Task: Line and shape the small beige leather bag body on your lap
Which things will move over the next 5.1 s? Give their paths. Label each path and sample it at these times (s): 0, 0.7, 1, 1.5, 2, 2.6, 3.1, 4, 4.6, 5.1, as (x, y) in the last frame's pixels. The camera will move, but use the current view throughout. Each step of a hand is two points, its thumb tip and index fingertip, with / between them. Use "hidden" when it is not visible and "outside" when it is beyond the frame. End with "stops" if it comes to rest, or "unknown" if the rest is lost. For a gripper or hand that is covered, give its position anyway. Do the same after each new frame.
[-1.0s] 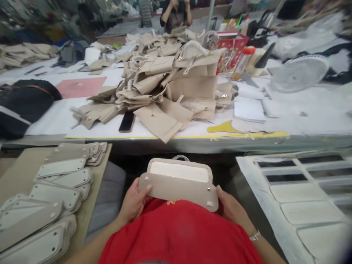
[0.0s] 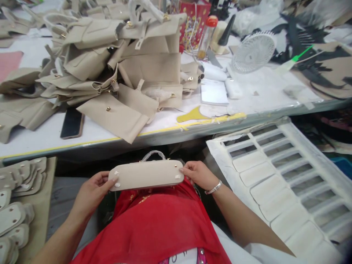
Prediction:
small beige leather bag body: (150, 176) (151, 178) (151, 178) (150, 178) (149, 179) (145, 179) (142, 180) (140, 182) (131, 182) (133, 182)
beige oval base panel with metal studs: (146, 175) (149, 177) (149, 176) (148, 176) (150, 175) (147, 175) (144, 176) (141, 177) (134, 178) (135, 178)
left hand: (118, 177)/(115, 174) (179, 186)/(179, 162) (178, 184)/(177, 165) (179, 184)/(178, 164) (106, 170)/(104, 173) (109, 175)/(108, 182) (107, 176)/(106, 183) (107, 177)/(104, 184) (105, 178)/(100, 182) (106, 179)/(102, 178)
right hand: (180, 169)/(185, 175) (180, 171)/(186, 178) (181, 170)/(187, 177) (181, 170)/(186, 177) (177, 169)/(185, 178) (173, 170)/(182, 178) (172, 170)/(182, 178) (171, 171)/(182, 177) (107, 189)/(110, 169) (110, 192)/(111, 167)

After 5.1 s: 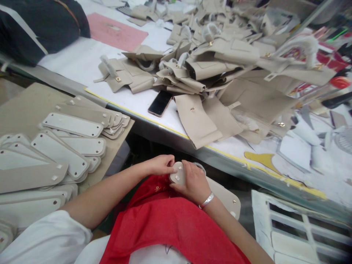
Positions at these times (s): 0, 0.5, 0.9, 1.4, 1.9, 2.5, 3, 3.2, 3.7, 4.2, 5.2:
small beige leather bag body: (202, 192) (203, 190) (203, 192) (198, 192) (203, 190) (206, 189) (204, 190) (202, 192) (206, 195) (205, 196) (209, 201)
left hand: (177, 171)/(172, 167) (179, 168)/(180, 163) (180, 168)/(180, 164) (181, 169)/(182, 161) (190, 196)/(197, 171) (193, 199)/(198, 171) (196, 178)/(195, 170) (195, 175)/(196, 171) (187, 180)/(188, 165) (213, 190)/(212, 182) (214, 191)/(214, 183)
right hand: (173, 184)/(182, 162) (176, 184)/(184, 167) (174, 182)/(182, 167) (202, 201)/(211, 177) (205, 201)/(211, 180) (206, 190)/(211, 182) (206, 181)/(210, 182) (210, 184)/(212, 182) (235, 205)/(230, 196) (231, 200)/(229, 193) (235, 204)/(232, 197)

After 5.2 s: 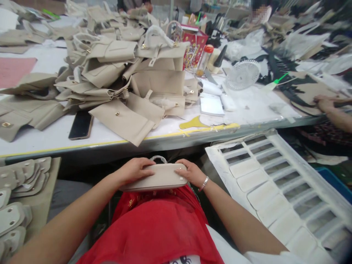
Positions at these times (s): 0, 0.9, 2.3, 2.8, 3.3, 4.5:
small beige leather bag body: (157, 182) (151, 187) (186, 174) (140, 183) (53, 199) outside
beige oval base panel with metal studs: (156, 177) (150, 178) (176, 171) (120, 193) outside outside
left hand: (154, 172)/(156, 165) (139, 183)/(140, 164) (178, 184)/(183, 156) unknown
right hand: (176, 170)/(175, 166) (156, 180)/(161, 169) unknown

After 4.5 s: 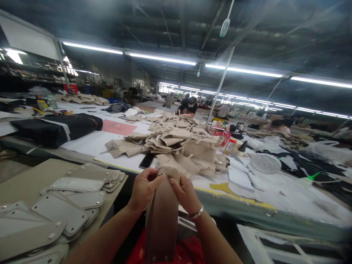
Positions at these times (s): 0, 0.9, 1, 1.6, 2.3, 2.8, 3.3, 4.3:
small beige leather bag body: (161, 214) (172, 246) (173, 247) (198, 254) (189, 243) (187, 238) (187, 235) (182, 230)
beige oval base panel with metal studs: (164, 216) (176, 246) (176, 248) (199, 255) (196, 246) (194, 240) (193, 236) (188, 230)
left hand: (165, 176)/(161, 175) (178, 203)/(175, 201) (179, 202)/(177, 200) (206, 209)/(197, 211) (200, 222)/(192, 229) (193, 211)/(188, 220) (192, 212)/(185, 221) (187, 207)/(179, 217)
right hand: (172, 178)/(171, 179) (185, 195)/(178, 197) (184, 199)/(177, 197) (202, 226)/(204, 228) (208, 216)/(196, 225) (202, 207)/(203, 214) (206, 202)/(199, 212) (197, 204)/(190, 208)

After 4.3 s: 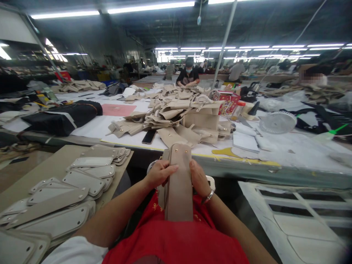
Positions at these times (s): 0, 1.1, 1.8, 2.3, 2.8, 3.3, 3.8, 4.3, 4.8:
small beige leather bag body: (174, 183) (175, 189) (172, 186) (173, 183) (195, 148) (199, 168) (186, 168) (189, 172) (191, 200)
beige oval base panel with metal studs: (180, 183) (177, 190) (177, 188) (179, 184) (200, 157) (202, 164) (189, 166) (191, 173) (196, 202)
left hand: (178, 166)/(172, 175) (175, 201)/(175, 203) (174, 196)/(171, 200) (167, 188)/(163, 194) (171, 181)/(167, 166) (177, 160)/(175, 153) (175, 138)/(177, 135) (195, 129)/(199, 125) (194, 124)/(214, 146)
right hand: (188, 163)/(183, 167) (179, 198)/(176, 189) (182, 188)/(174, 190) (184, 182)/(177, 183) (203, 162)/(195, 159) (195, 169)/(186, 175) (210, 172)/(210, 167) (195, 168)/(203, 169) (208, 187)/(208, 190)

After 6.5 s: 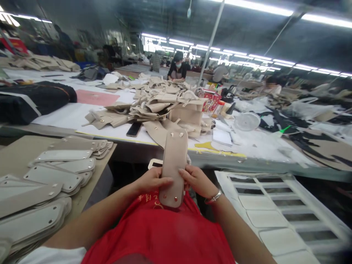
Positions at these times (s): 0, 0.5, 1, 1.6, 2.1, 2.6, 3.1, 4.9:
small beige leather bag body: (173, 169) (174, 169) (175, 167) (174, 168) (176, 172) (177, 173) (184, 171) (168, 178)
beige oval base panel with metal studs: (174, 168) (175, 168) (177, 165) (175, 168) (178, 173) (179, 174) (186, 174) (181, 179)
left hand: (173, 180)/(177, 179) (173, 178)/(177, 178) (175, 174)/(176, 169) (173, 167)/(175, 168) (172, 178)/(175, 177) (177, 163)/(175, 157) (190, 158)/(187, 162) (177, 129)/(182, 122)
right hand: (179, 171)/(182, 179) (178, 179)/(181, 179) unknown

